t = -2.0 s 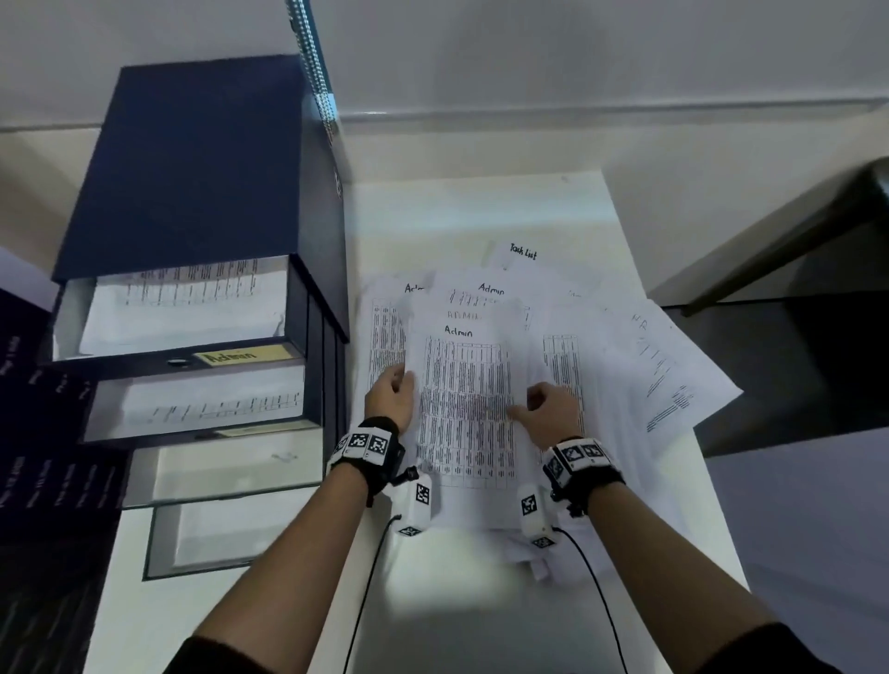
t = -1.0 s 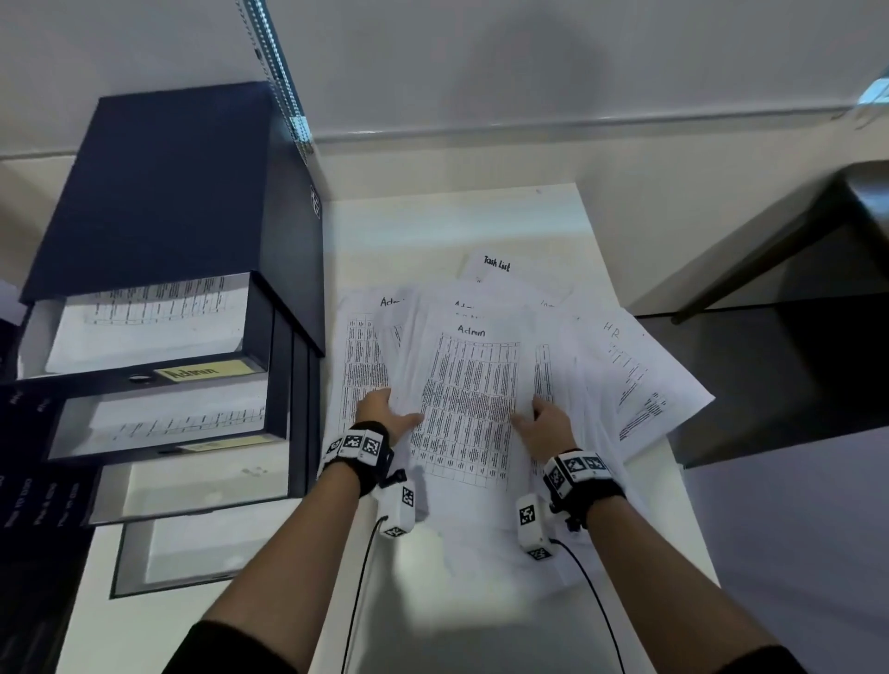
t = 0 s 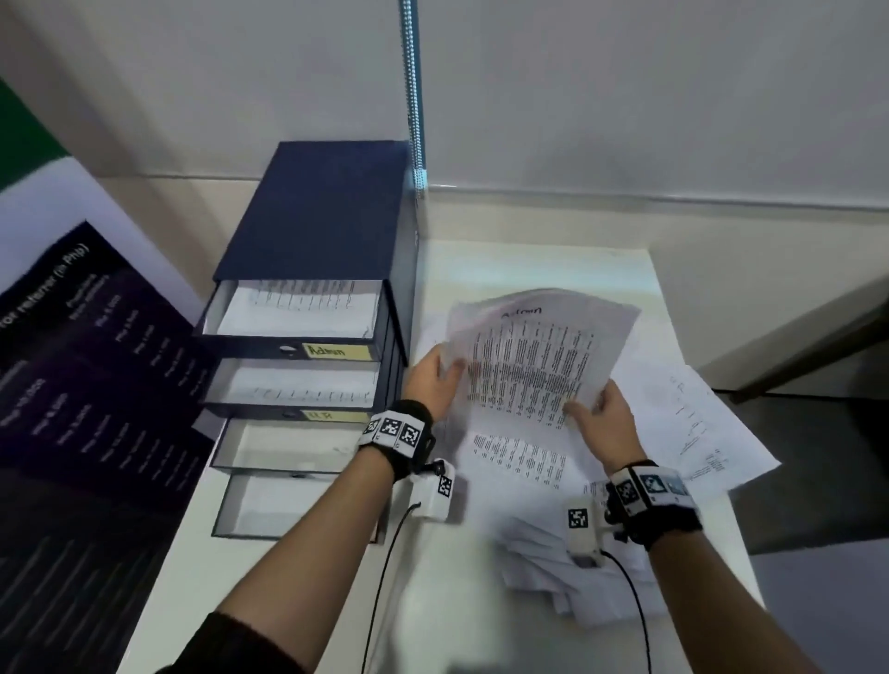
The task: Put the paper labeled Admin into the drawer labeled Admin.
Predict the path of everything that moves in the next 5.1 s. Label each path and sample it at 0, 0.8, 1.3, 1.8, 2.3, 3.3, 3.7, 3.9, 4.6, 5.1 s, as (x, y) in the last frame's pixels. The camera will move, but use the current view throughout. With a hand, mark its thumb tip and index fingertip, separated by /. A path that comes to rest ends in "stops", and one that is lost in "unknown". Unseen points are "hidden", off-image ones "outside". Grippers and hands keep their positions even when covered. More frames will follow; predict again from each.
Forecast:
Admin paper sheets: (528, 382) (265, 359) (279, 328) (300, 305) (309, 302) (294, 304) (299, 306) stops
Admin paper sheets: hidden hidden hidden hidden hidden hidden hidden hidden (530, 419) (520, 448)
left hand: (467, 358)/(456, 365) (124, 358)/(143, 353) (187, 342)/(197, 326) (286, 335)/(295, 314) (266, 330)/(293, 310) (224, 328)/(230, 321) (244, 318)/(232, 327) (262, 314)/(244, 327) (492, 401)/(494, 383) (480, 428)/(468, 411)
right hand: (568, 404)/(577, 381) (331, 353)/(328, 341) (334, 360)/(329, 340) (352, 299)/(357, 293) (354, 317)/(353, 309) (316, 313)/(335, 298) (336, 318)/(349, 322) (328, 320)/(361, 343) (548, 470)/(595, 454) (551, 476)/(564, 460)

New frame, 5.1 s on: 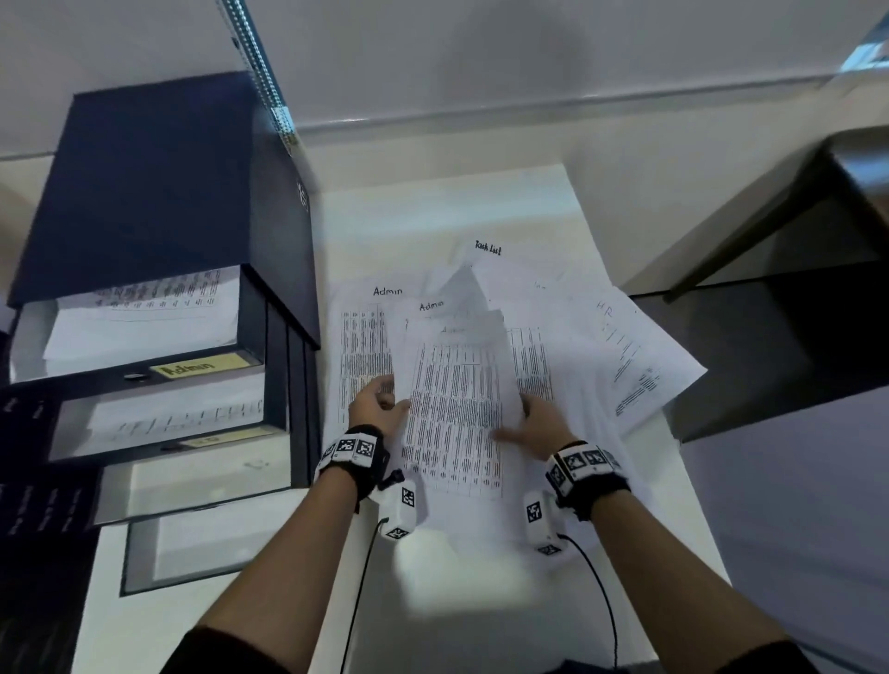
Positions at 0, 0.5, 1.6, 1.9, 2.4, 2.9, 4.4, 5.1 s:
Admin paper sheets: (454, 414) (478, 346) (178, 403) (105, 382) (118, 329) (137, 320) (145, 320) (145, 320)
Admin paper sheets: hidden hidden (489, 381) (489, 381) (489, 381) (489, 381) (537, 394) (505, 397)
left hand: (408, 402)/(394, 385) (439, 356)/(426, 357) (29, 383)/(2, 336) outside (19, 351)/(18, 337) (119, 337)/(136, 369) (451, 394)/(439, 372) (452, 376)/(432, 381)
right hand: (488, 437)/(501, 415) (515, 381)/(535, 396) (259, 398)/(244, 367) (183, 361)/(180, 343) (199, 338)/(202, 330) (177, 297)/(186, 297) (564, 417)/(582, 411) (533, 427)/(541, 415)

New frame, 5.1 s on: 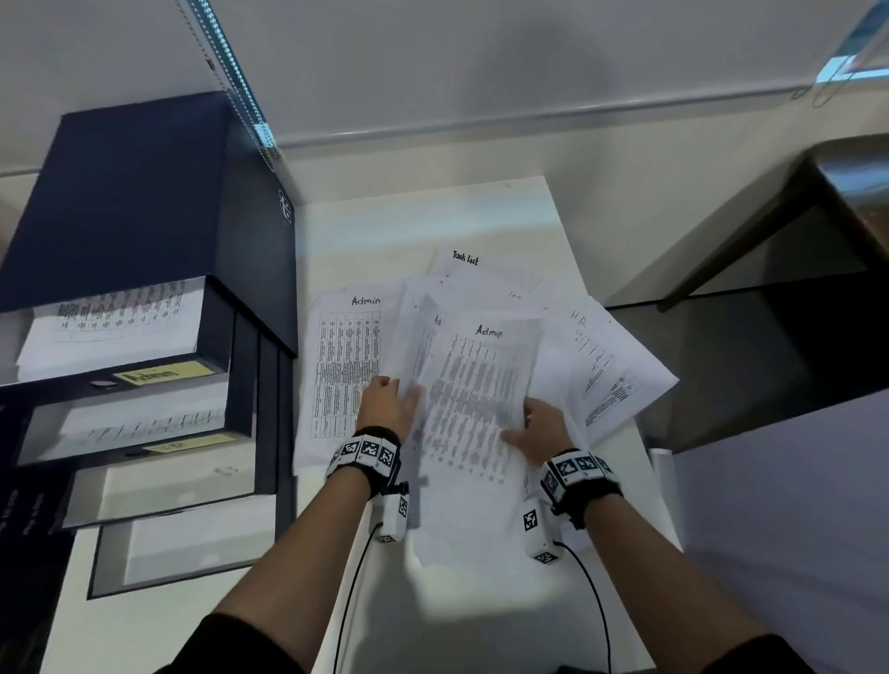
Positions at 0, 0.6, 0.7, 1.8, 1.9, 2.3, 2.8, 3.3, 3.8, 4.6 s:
Admin paper sheets: (472, 406) (428, 342) (358, 335) (59, 344) (85, 335) (105, 330) (113, 330) (113, 330) (113, 330) hidden
Admin paper sheet: hidden hidden hidden hidden hidden hidden (438, 419) (435, 415) (357, 342) (46, 389)
left hand: (420, 385)/(403, 390) (355, 353)/(358, 355) (281, 343)/(267, 314) outside outside (99, 342)/(121, 372) (322, 379)/(333, 361) (394, 411)/(381, 397) (305, 362)/(264, 323) outside
right hand: (501, 436)/(510, 424) (453, 355)/(499, 319) (419, 338)/(470, 271) (120, 365)/(120, 354) (131, 346)/(140, 337) (164, 313)/(168, 317) (436, 443)/(502, 406) (455, 438)/(476, 424) (390, 333)/(412, 273) (144, 375)/(138, 354)

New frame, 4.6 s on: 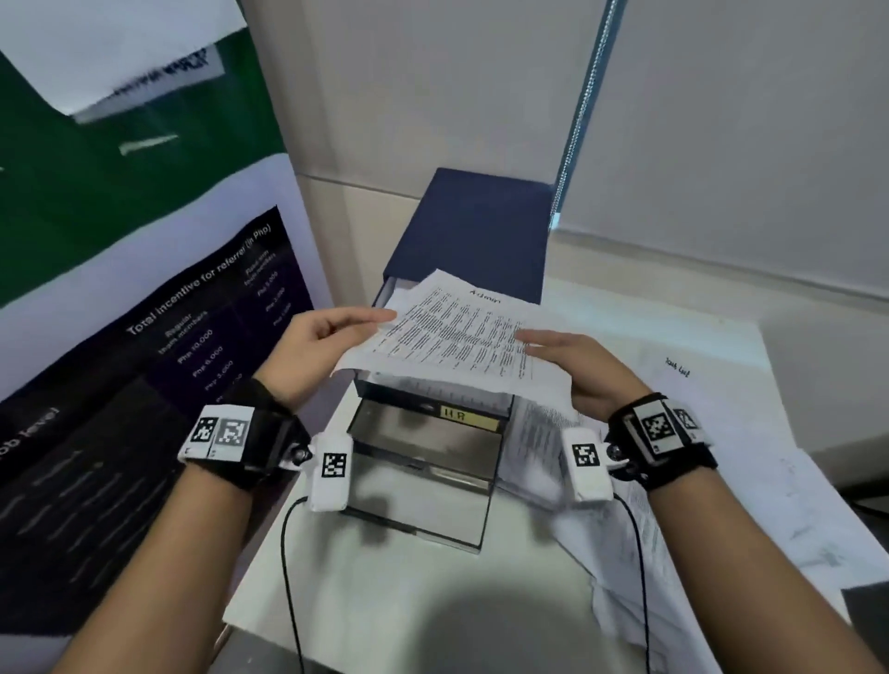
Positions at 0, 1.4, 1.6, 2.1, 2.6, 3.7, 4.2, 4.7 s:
Admin paper sheet: (458, 338) (447, 306) (452, 310) (464, 310) (464, 310) (464, 310) (464, 310) hidden
Admin paper sheet: hidden (673, 451) (676, 471) (682, 509) (701, 514) (713, 447) (484, 368) (447, 322)
left hand: (376, 330)/(393, 318) (462, 321)/(442, 347) (472, 321)/(454, 335) (623, 452)/(629, 444) (630, 504)/(603, 484) (622, 406)/(606, 397) (400, 338)/(411, 307) (392, 326)/(390, 311)
right hand: (527, 355)/(514, 339) (510, 313)/(508, 309) (619, 406)/(631, 399) (675, 551)/(739, 548) (694, 552)/(718, 556) (730, 471)/(756, 440) (544, 385)/(528, 358) (491, 338)/(498, 324)

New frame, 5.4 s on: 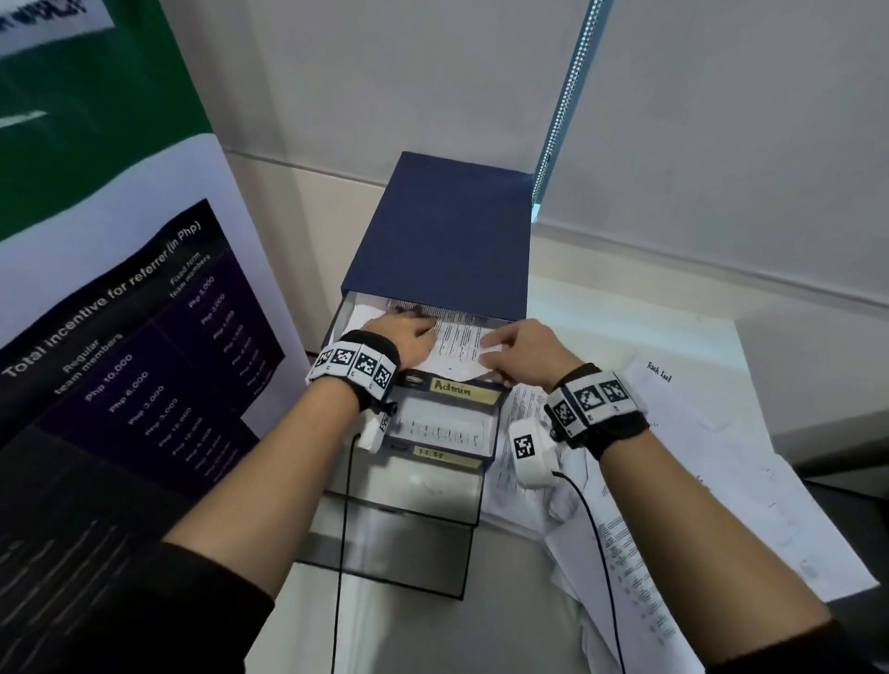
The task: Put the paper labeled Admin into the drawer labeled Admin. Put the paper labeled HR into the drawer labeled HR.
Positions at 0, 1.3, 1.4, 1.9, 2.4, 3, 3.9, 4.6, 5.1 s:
Admin paper sheet: (444, 342) (428, 335) stops
HR paper sheet: (653, 556) (666, 559) (667, 555) (658, 542) (655, 555) (698, 473) (397, 477) (422, 425) (416, 413)
left hand: (435, 332)/(435, 318) (607, 512)/(602, 484) (604, 533)/(592, 496) (638, 516)/(622, 490) (642, 525)/(606, 521) (665, 446)/(638, 459) (317, 492)/(321, 459) (379, 412)/(371, 414) (380, 412)/(368, 397)
right hand: (485, 356)/(487, 345) (700, 617)/(745, 620) (706, 606)/(759, 592) (704, 580)/(712, 582) (701, 582)/(715, 577) (774, 489)/(786, 464) (474, 445)/(466, 436) (467, 432)/(478, 412) (409, 460)/(440, 454)

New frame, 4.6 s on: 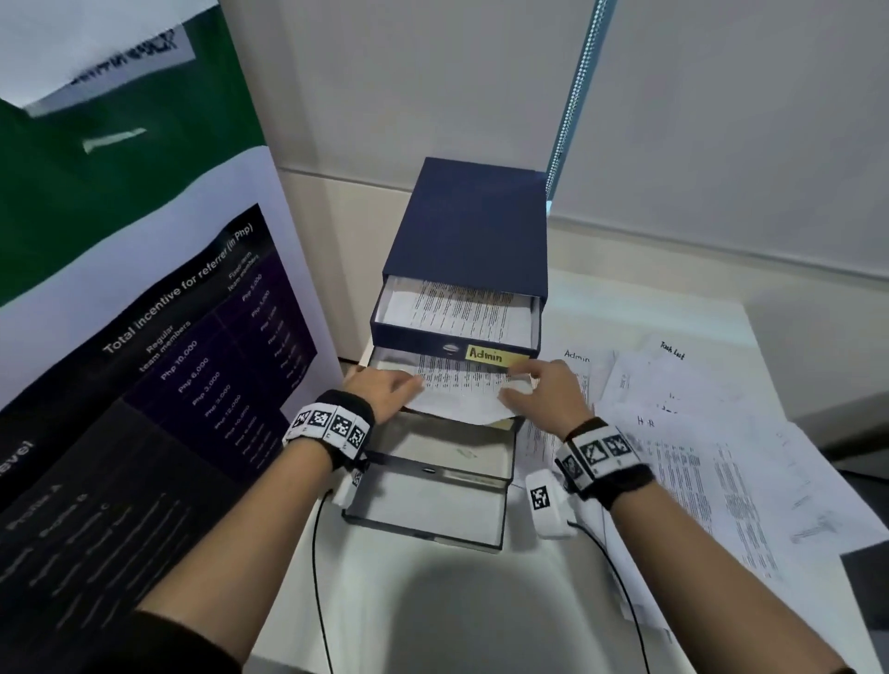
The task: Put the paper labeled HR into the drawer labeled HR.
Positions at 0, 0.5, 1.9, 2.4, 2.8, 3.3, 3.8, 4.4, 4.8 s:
HR paper sheet: (458, 389) (450, 385) (402, 380) stops
HR paper sheets: (667, 493) (667, 493) (660, 501) (650, 512) (670, 529) (683, 535) (694, 558) (703, 457) (566, 484)
left hand: (422, 375)/(412, 383) (420, 380)/(407, 370) (636, 486)/(603, 466) (638, 490)/(588, 465) (646, 489)/(609, 462) (660, 485)/(642, 479) (680, 483)/(655, 493) (664, 399)/(617, 384) (517, 415)/(474, 366)
right hand: (501, 389)/(509, 374) (451, 415)/(475, 416) (673, 522)/(718, 501) (699, 507)/(708, 507) (728, 534)/(763, 502) (720, 527)/(762, 473) (730, 526)/(754, 533) (776, 443)/(794, 418) (618, 438)/(669, 373)

